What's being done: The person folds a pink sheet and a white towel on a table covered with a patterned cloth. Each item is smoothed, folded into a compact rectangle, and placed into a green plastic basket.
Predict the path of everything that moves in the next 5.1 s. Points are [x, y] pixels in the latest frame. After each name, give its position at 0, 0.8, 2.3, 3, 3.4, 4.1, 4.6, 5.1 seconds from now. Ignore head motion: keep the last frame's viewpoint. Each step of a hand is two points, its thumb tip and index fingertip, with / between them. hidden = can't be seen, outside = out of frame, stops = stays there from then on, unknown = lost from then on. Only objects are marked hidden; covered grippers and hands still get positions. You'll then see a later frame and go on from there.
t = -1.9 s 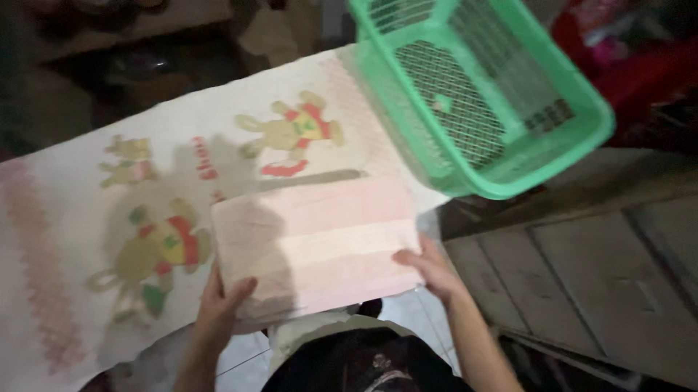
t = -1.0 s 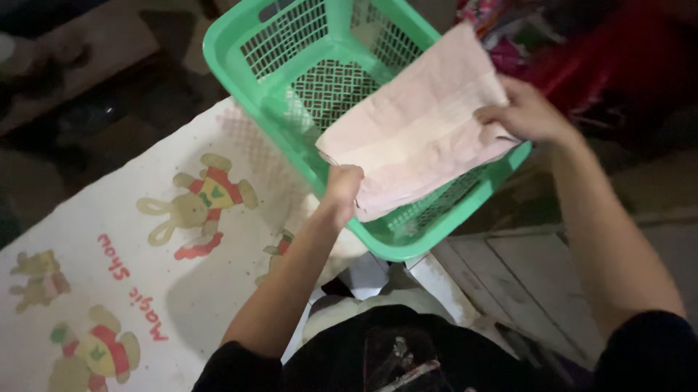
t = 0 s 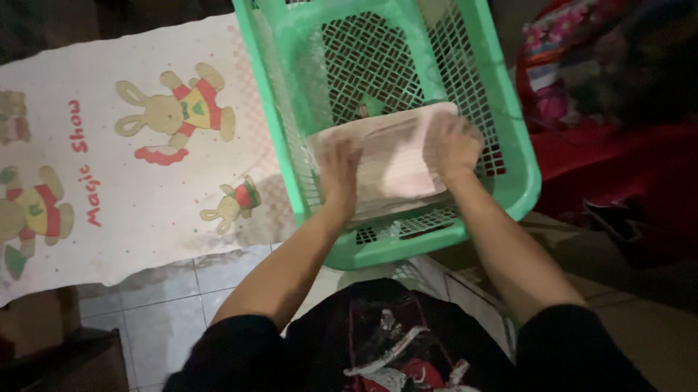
folded pink sheet: [387, 161] [368, 158] hidden hidden hidden hidden [109, 252] [109, 252]
left hand: [344, 169]/[345, 147] [360, 184]/[359, 167] outside outside outside outside outside outside
right hand: [439, 135]/[453, 120] [373, 143]/[391, 131] outside outside outside outside outside outside

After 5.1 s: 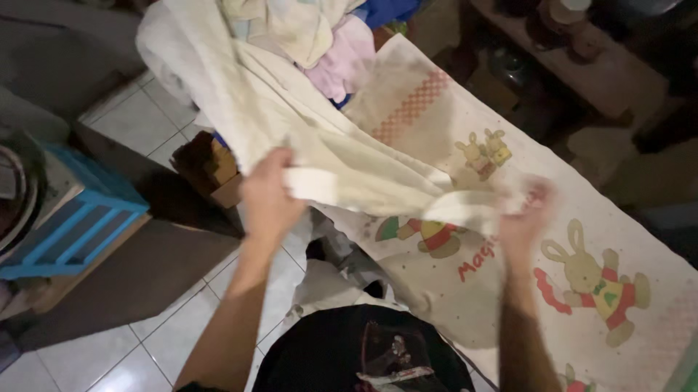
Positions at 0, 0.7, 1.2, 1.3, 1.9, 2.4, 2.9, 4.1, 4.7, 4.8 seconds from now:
white towel: [316, 147] [336, 169] [432, 190] [413, 188] [461, 197] [530, 206] [515, 229] [482, 283] [486, 311] [491, 312]
left hand: [306, 181]/[294, 158] [266, 150]/[270, 123] [308, 100]/[296, 101] [327, 95]/[316, 101] [326, 45]/[324, 48] outside [343, 146]/[354, 132] [431, 248]/[431, 236] [503, 261]/[500, 245] [507, 273]/[498, 256]
right hand: [504, 190]/[539, 186] [519, 210]/[501, 198] [659, 287]/[695, 297] [588, 277]/[598, 261] [655, 336]/[648, 320] outside outside outside outside [474, 389]/[461, 377]

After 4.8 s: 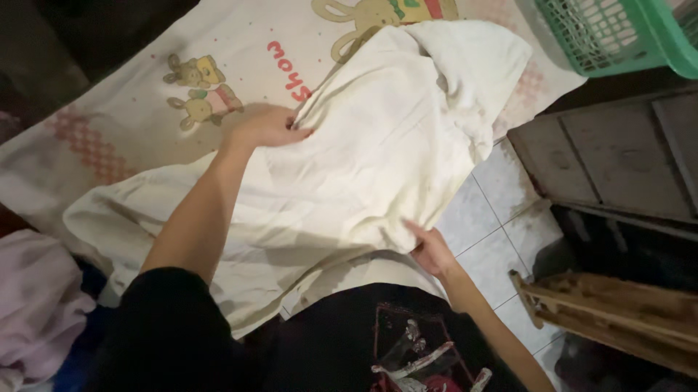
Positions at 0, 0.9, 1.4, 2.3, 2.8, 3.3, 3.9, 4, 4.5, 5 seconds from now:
white towel: [338, 180] [317, 190] [335, 171] [339, 141] [307, 95] outside [365, 55] [376, 58] [365, 54] [369, 53]
left hand: [304, 140]/[287, 134] [238, 99]/[239, 105] [228, 89]/[225, 91] outside outside outside [170, 18]/[169, 26] [178, 25]/[180, 43] [180, 32]/[188, 24] [186, 76]/[184, 41]
right hand: [407, 222]/[398, 219] [501, 153]/[472, 143] [538, 130]/[514, 115] [555, 146]/[533, 137] [592, 60]/[566, 45] outside [546, 130]/[530, 133] [560, 126]/[543, 129] [538, 150]/[548, 127] [589, 135]/[588, 130]

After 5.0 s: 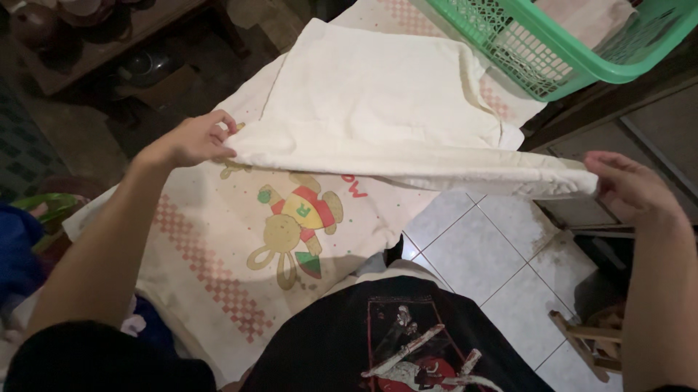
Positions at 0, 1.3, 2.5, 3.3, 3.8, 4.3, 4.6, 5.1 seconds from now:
white towel: [376, 120] [385, 116] [545, 176] [386, 212] [279, 183] [251, 209] [289, 187] [286, 178]
left hand: [233, 157]/[232, 131] [221, 128]/[224, 121] [306, 225]/[301, 200] [159, 335]/[156, 329] [200, 376]/[210, 370] [226, 374]/[227, 373] [241, 369]/[244, 382] [222, 347]/[225, 346]
right hand: [593, 162]/[591, 157] [579, 199]/[576, 191] outside outside unknown

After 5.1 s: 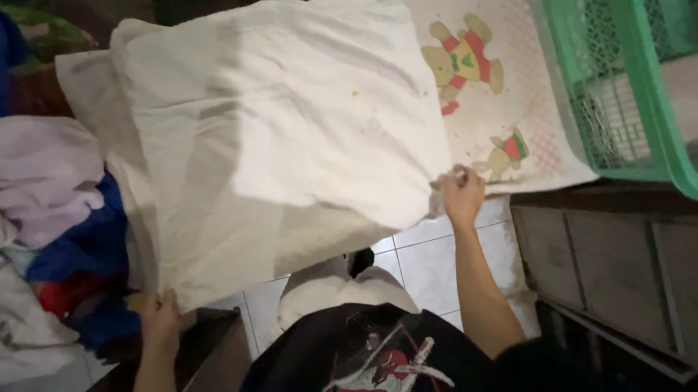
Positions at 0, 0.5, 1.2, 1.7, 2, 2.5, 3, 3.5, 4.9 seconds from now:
white towel: [289, 142] [284, 147] [270, 147] [255, 160] [265, 167] [272, 165] [284, 156] [278, 145] [250, 158]
left hand: [170, 290]/[174, 288] [160, 284]/[167, 278] [133, 271]/[134, 263] [126, 301]/[132, 290] [103, 291]/[132, 296] [160, 316]/[153, 321] [193, 307]/[197, 303] [209, 299]/[204, 297] [298, 339]/[295, 313]
right hand: [445, 179]/[462, 171] [421, 208]/[418, 193] [432, 206]/[424, 200] [468, 187]/[455, 190] [447, 214]/[459, 214] [448, 236]/[454, 226] [419, 230]/[425, 217] [371, 195]/[376, 179] outside

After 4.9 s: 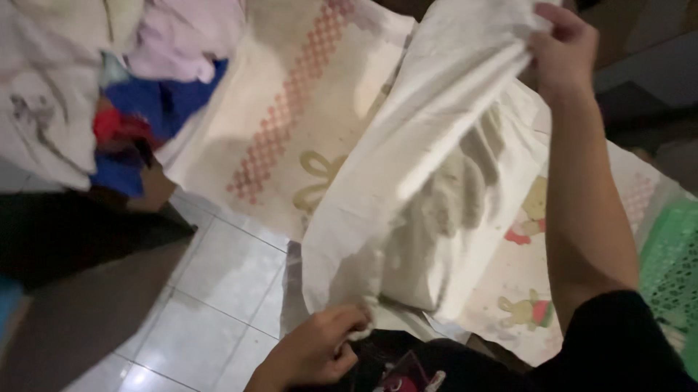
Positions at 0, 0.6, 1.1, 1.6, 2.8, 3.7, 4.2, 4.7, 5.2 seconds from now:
white towel: [425, 174] [461, 177] [457, 185] [456, 183] [429, 187] [433, 228] [487, 188] [447, 185] [423, 204]
left hand: [350, 350]/[365, 327] [460, 329]/[462, 308] [389, 185]/[383, 187] [360, 267]/[351, 259] [258, 86]/[258, 78] [352, 114]/[353, 109] [314, 45]/[317, 43] [255, 176]/[269, 158] [270, 183]/[272, 182]
right hand: [530, 37]/[536, 12] [558, 115]/[565, 102] [506, 225]/[508, 226] [537, 164]/[531, 148] [578, 281]/[576, 259] [561, 225]/[570, 219] outside/[694, 280] [552, 341]/[565, 335] [496, 335]/[507, 325]

